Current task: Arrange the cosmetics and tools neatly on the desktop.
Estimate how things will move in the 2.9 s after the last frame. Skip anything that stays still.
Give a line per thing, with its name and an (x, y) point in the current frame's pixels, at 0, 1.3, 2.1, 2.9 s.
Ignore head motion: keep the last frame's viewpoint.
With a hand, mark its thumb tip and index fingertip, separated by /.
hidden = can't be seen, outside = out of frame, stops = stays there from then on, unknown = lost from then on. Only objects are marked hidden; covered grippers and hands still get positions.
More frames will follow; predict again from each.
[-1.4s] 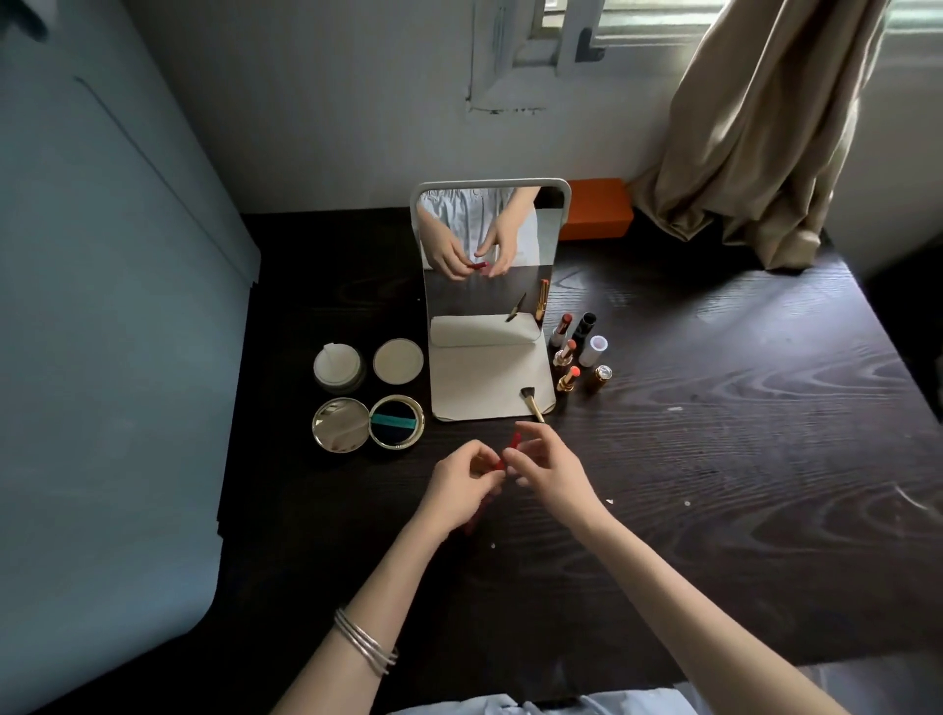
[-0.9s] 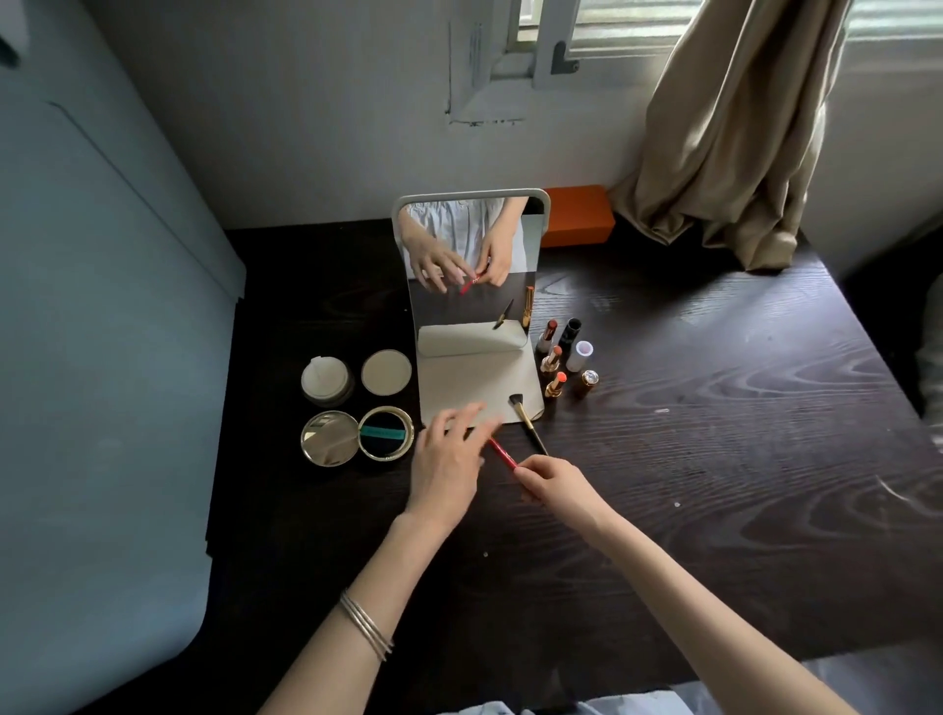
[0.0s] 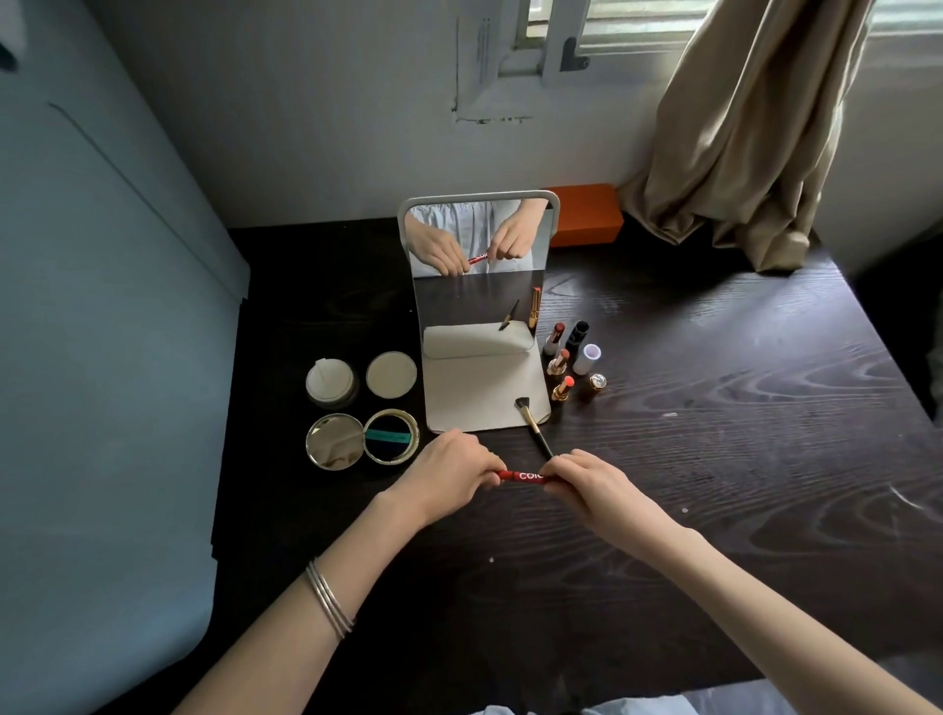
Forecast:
red eyeliner pen: (526, 478) (518, 434) (524, 443) (524, 443)
small red pen cap: hidden (488, 441) (510, 431) (571, 426)
left hand: (500, 468)/(505, 463) (493, 450)/(493, 437) (514, 438)/(512, 424) (502, 448)/(510, 426)
right hand: (545, 482)/(546, 481) (520, 436)/(529, 440) (512, 445)/(513, 433) (562, 434)/(565, 426)

